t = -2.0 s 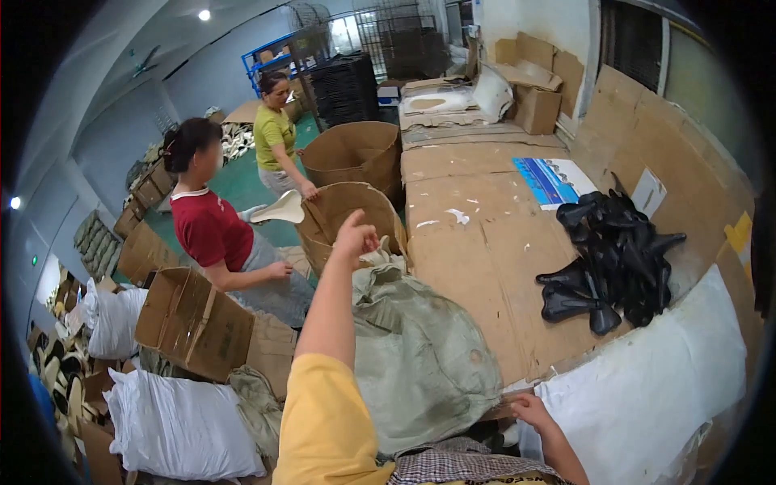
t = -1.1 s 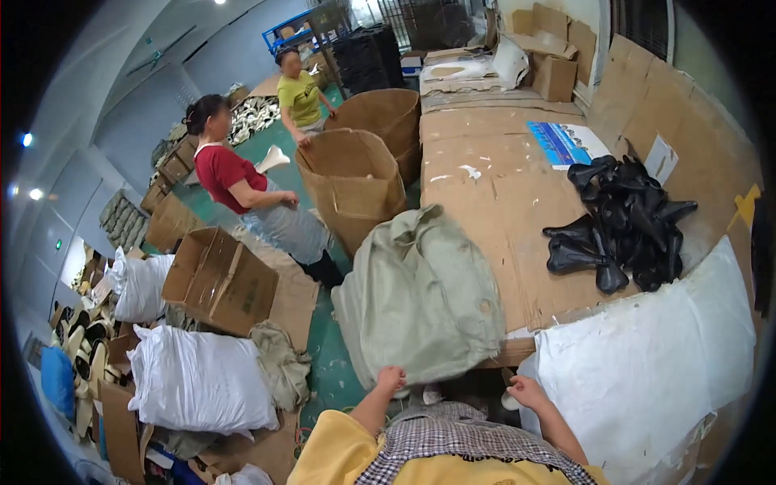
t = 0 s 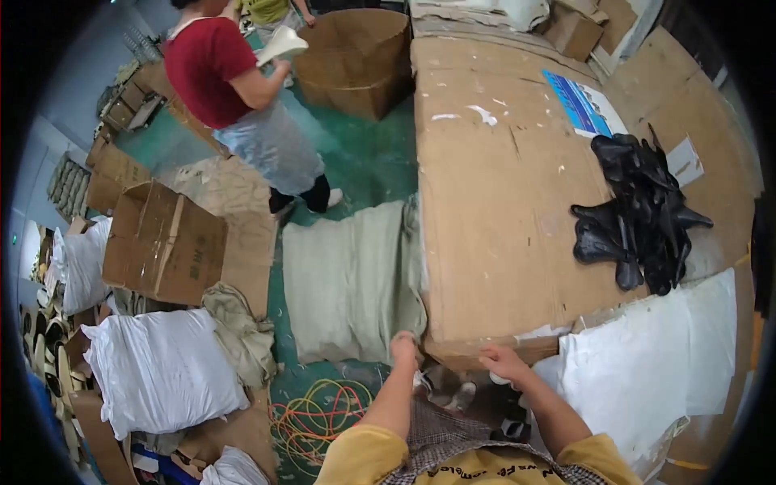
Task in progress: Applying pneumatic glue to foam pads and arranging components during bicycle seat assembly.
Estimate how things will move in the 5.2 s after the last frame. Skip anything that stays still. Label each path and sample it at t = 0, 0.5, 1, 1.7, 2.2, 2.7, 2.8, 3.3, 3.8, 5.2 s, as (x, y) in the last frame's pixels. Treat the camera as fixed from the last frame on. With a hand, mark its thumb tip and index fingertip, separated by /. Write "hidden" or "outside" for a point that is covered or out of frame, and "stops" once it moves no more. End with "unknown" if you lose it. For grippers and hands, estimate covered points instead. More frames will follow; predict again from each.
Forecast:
green woven sack: (354, 285) (325, 303) (275, 353) (333, 335) (366, 337) (387, 324) (388, 324) (380, 315) (342, 307) (384, 317)
left hand: (406, 337)/(406, 340) (303, 443)/(297, 445) outside outside outside (370, 394)/(382, 388) (369, 401)/(379, 394) (322, 406)/(331, 396) (346, 440)/(352, 430) (319, 431)/(324, 430)
right hand: (478, 361)/(478, 351) (384, 308)/(399, 311) (303, 257)/(297, 253) (314, 344)/(318, 330) (435, 343)/(435, 314) (438, 315)/(451, 317) (444, 315)/(453, 326) (410, 316)/(412, 321) (416, 296)/(417, 309) (489, 325)/(501, 327)

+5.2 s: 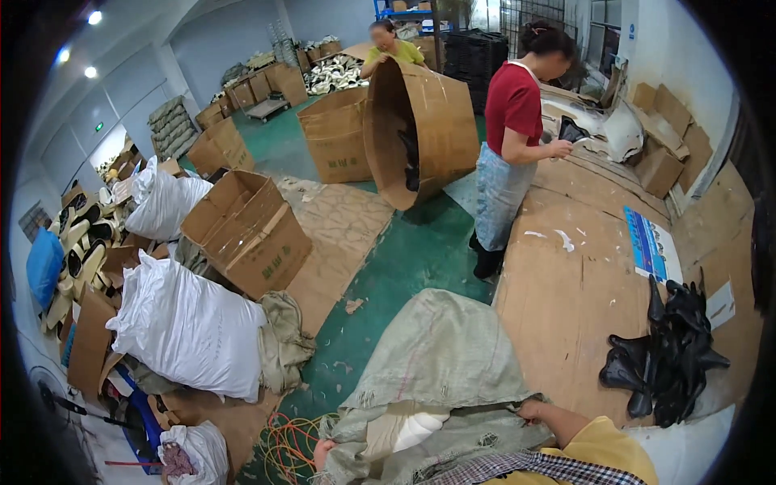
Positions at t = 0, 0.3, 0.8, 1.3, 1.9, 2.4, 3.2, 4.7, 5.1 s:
green woven sack: (434, 376) (432, 380) (399, 403) (421, 391) (421, 402) (413, 377) (383, 343) (449, 398) (449, 398)
stack of foam saddle pads: (410, 429) (410, 429) (410, 429) (410, 429) (410, 429) (410, 429) (410, 429) (430, 378) (417, 337)
left hand: (329, 442)/(333, 444) (333, 446)/(334, 445) (286, 455)/(283, 442) (249, 461)/(247, 454) (290, 436)/(292, 430) (404, 428)/(404, 428) (370, 417)/(366, 414) (411, 426)/(405, 418) (388, 427)/(373, 418)
right hand: (513, 414)/(522, 420) (517, 416)/(523, 422) (517, 414)/(522, 416) (514, 405)/(517, 410) (518, 410)/(523, 408) (516, 311)/(517, 316) (442, 333)/(443, 332) (451, 332)/(461, 316) (451, 319)/(448, 283)

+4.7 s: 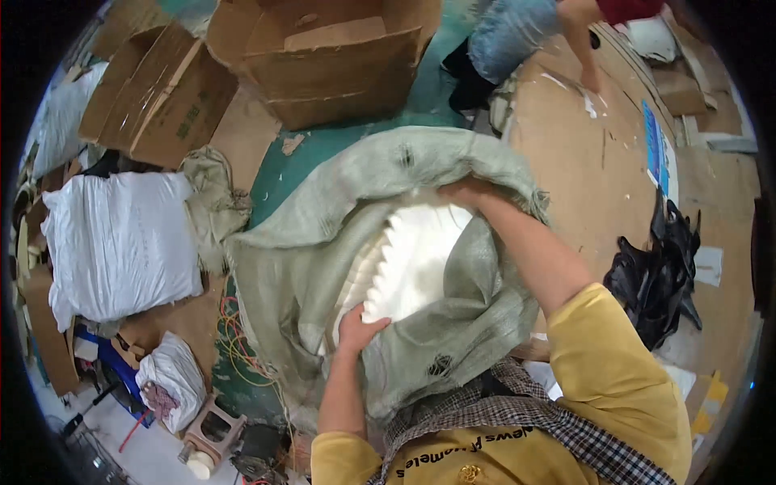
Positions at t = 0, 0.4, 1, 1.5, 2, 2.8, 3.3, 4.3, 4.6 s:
green woven sack: (364, 230) (364, 230) (364, 230) (364, 230) (364, 230) (378, 261) (390, 275) (390, 262) (381, 279)
stack of foam saddle pads: (410, 261) (403, 227) (703, 422) (635, 411) (606, 403) (599, 396) stops
single foam saddle pad: hidden (294, 377) (294, 377) (294, 377) (294, 377) (294, 377) (294, 377) (288, 266) (518, 330)
left hand: (386, 322)/(374, 308) (363, 351)/(339, 338) (606, 412)/(628, 391) (621, 424)/(637, 404) (602, 415)/(613, 393) (324, 316)/(317, 300) (394, 365)/(398, 353) (361, 353)/(363, 348) (373, 322)/(379, 293)
right hand: (438, 189)/(449, 164) (508, 218)/(506, 131) unknown

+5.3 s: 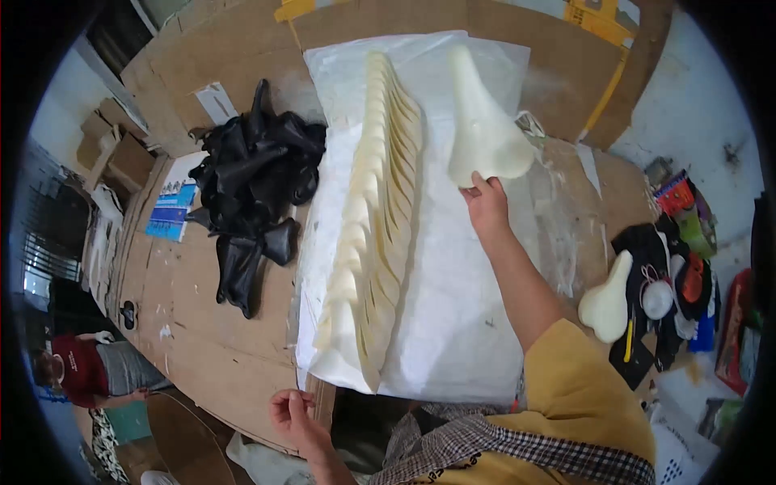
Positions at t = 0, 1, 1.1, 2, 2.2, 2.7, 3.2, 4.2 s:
green woven sack: (267, 463) (267, 463) (267, 463) (302, 475) (312, 462) (303, 459) (312, 460) (307, 448)
single foam saddle pad: (485, 127) (370, 229) (370, 229) hidden hidden hidden hidden hidden
left hand: (290, 395)/(290, 396) outside outside (338, 472)/(337, 469) (384, 449)/(389, 445) (405, 466)/(404, 457) (407, 471)/(405, 461) (399, 466)/(400, 453)
right hand: (470, 175)/(472, 167) (318, 408)/(309, 403) (303, 469)/(298, 466) (285, 451)/(289, 447) (254, 432)/(252, 426) (247, 424)/(247, 415) (233, 410)/(231, 404) (242, 396)/(241, 390)

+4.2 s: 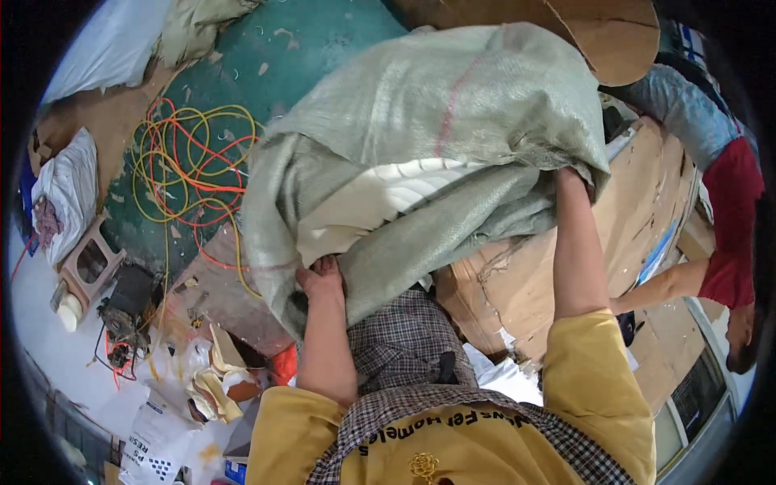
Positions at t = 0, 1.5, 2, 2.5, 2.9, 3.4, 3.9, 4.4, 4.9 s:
green woven sack: (424, 158) (432, 159) (422, 150) (437, 138) stops
stack of foam saddle pads: (382, 194) (353, 191) (367, 183) (351, 176) (348, 161) (352, 152) (348, 150) (345, 144) (370, 132)
left hand: (292, 256)/(304, 252) (312, 231)/(312, 216) (324, 230)/(339, 213) (356, 246)/(343, 241) (366, 232)/(360, 194) (378, 226)/(381, 211) (365, 208)/(361, 198) (367, 196)/(355, 160) (365, 177)/(369, 141)
right hand: (543, 128)/(543, 125) (554, 163)/(559, 153) (505, 147)/(512, 134) (442, 159)/(433, 160) (484, 152)/(468, 142) (488, 139)/(481, 133) (483, 144)/(475, 135) (476, 151)/(465, 138) (487, 141)/(474, 135)

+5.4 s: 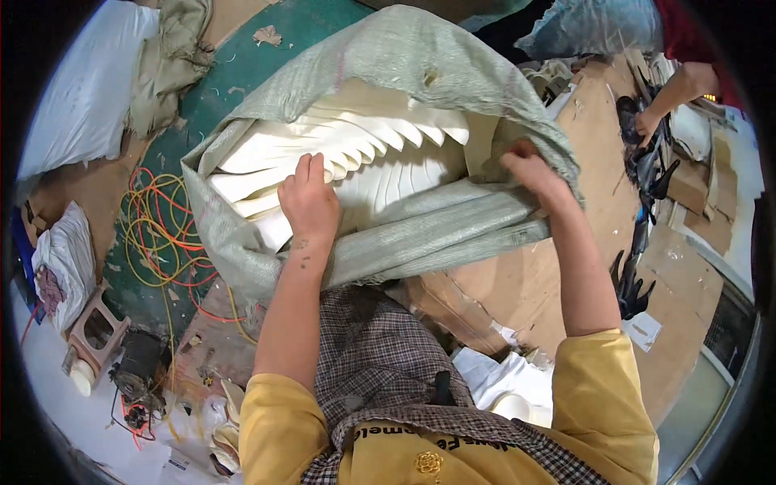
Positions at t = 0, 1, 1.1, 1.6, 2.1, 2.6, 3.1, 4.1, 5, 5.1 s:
green woven sack: (388, 139) (360, 124) (352, 123) (550, 352) stops
stack of foam saddle pads: (327, 148) (319, 139) (318, 137) (314, 138) (337, 139) (644, 285) outside (483, 459) (481, 471) (478, 467)
left hand: (322, 185)/(321, 156) (322, 191)/(319, 163) (321, 193)/(318, 164) (318, 191)/(313, 163) (312, 213)/(304, 186) (362, 357)/(380, 324) outside (467, 453)/(476, 441) (437, 455)/(458, 454) (437, 450)/(456, 445)
right hand: (499, 157)/(499, 153) (473, 95)/(484, 81) (481, 86)/(489, 66) (429, 105)/(440, 71) (427, 137)/(445, 110) (637, 403)/(688, 383) outside outside (394, 461)/(399, 474) (393, 459)/(398, 472)

